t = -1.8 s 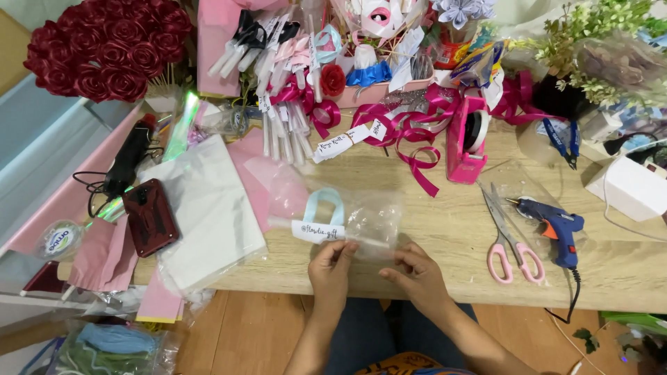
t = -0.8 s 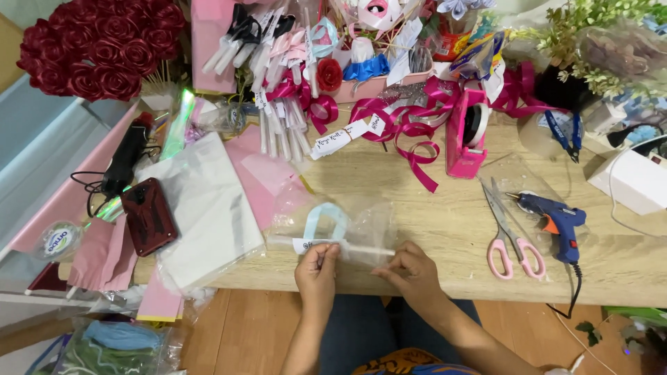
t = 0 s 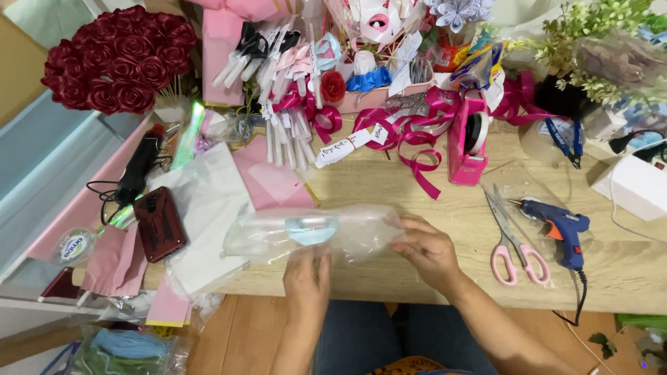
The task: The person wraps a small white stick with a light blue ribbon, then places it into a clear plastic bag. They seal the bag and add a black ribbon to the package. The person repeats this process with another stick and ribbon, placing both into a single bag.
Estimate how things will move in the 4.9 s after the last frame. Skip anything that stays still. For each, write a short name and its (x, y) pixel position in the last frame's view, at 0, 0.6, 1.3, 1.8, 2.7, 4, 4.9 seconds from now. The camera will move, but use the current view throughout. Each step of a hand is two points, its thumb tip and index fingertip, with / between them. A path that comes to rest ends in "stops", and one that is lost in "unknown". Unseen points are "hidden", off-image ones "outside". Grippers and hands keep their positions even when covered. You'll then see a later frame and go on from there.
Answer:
clear plastic bag: (318, 234) (333, 240) (337, 238) (333, 244) (343, 210) (342, 217) (356, 201)
white stick with light blue ribbon: (313, 224) (330, 224) (332, 225) (331, 230) (348, 211) (334, 214) (365, 200)
left hand: (325, 255)/(320, 248) (353, 271)/(357, 264) (343, 267)/(347, 262) (331, 270)/(335, 267) (370, 256)/(335, 220) (333, 250)/(346, 233) (261, 154)/(253, 137)
right hand: (395, 248)/(389, 244) (387, 261)/(375, 252) (376, 270)/(372, 264) (368, 281)/(378, 285) (385, 244)/(381, 226) (368, 293)/(368, 282) (434, 234)/(422, 226)

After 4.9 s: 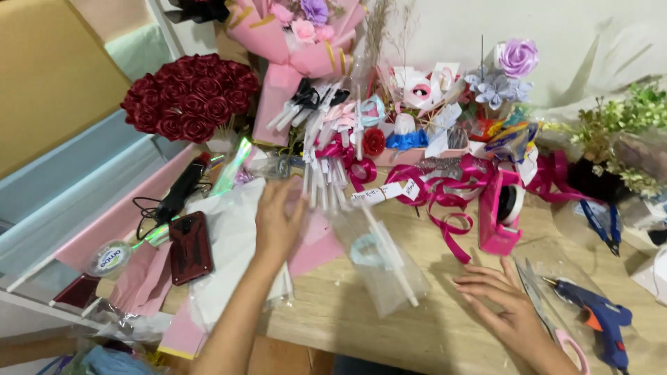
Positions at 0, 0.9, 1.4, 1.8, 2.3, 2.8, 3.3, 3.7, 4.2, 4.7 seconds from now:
clear plastic bag: (379, 256) (379, 256) (379, 256) (390, 264) (388, 257) (397, 261) (397, 255) (396, 255) (394, 258) (403, 255)
white stick with light blue ribbon: (380, 251) (380, 251) (380, 251) (380, 251) (380, 251) (380, 251) (380, 251) (380, 251) (380, 251) (393, 260)
white sticks with black ribbon: (299, 102) (282, 129) (368, 244) (462, 257) (495, 363) (445, 306) (432, 287) (420, 270) (420, 271) (427, 269)
left hand: (303, 196)/(299, 179) (276, 174)/(274, 171) (398, 303)/(396, 290) (419, 326)/(407, 307) (414, 295)/(413, 296) (432, 301)/(432, 293) (425, 298)/(426, 291) (434, 303)/(431, 297) (433, 301)/(431, 293) (449, 307)/(445, 302)
right hand: (467, 301)/(455, 291) (436, 263)/(429, 255) (391, 288)/(392, 264) (477, 307)/(471, 285) outside (467, 342)/(459, 327) (469, 342)/(474, 319) (461, 308)/(462, 295) (462, 309)/(467, 298) (471, 311)/(475, 301)

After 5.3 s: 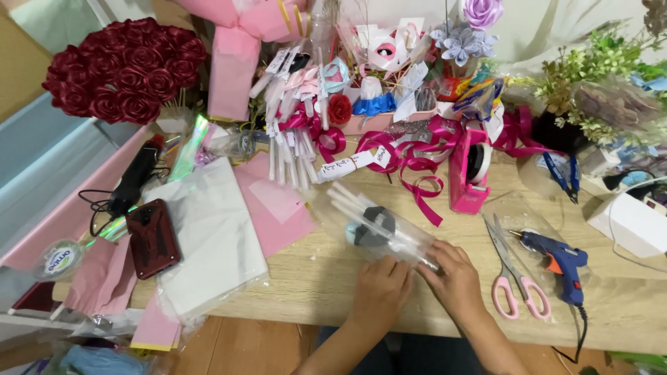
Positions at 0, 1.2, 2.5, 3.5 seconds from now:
labeled white stick with black ribbon: (279, 63) (271, 61) (406, 256) (406, 247)
labeled white stick with black ribbon: hidden (280, 68) (454, 260) (426, 266)
left hand: (413, 270)/(402, 281) (255, 90)/(253, 89) (396, 242)/(396, 223) (407, 236)/(398, 228)
right hand: (416, 268)/(422, 249) (467, 249)/(459, 248) (436, 301)/(427, 288) (452, 302)/(449, 279)

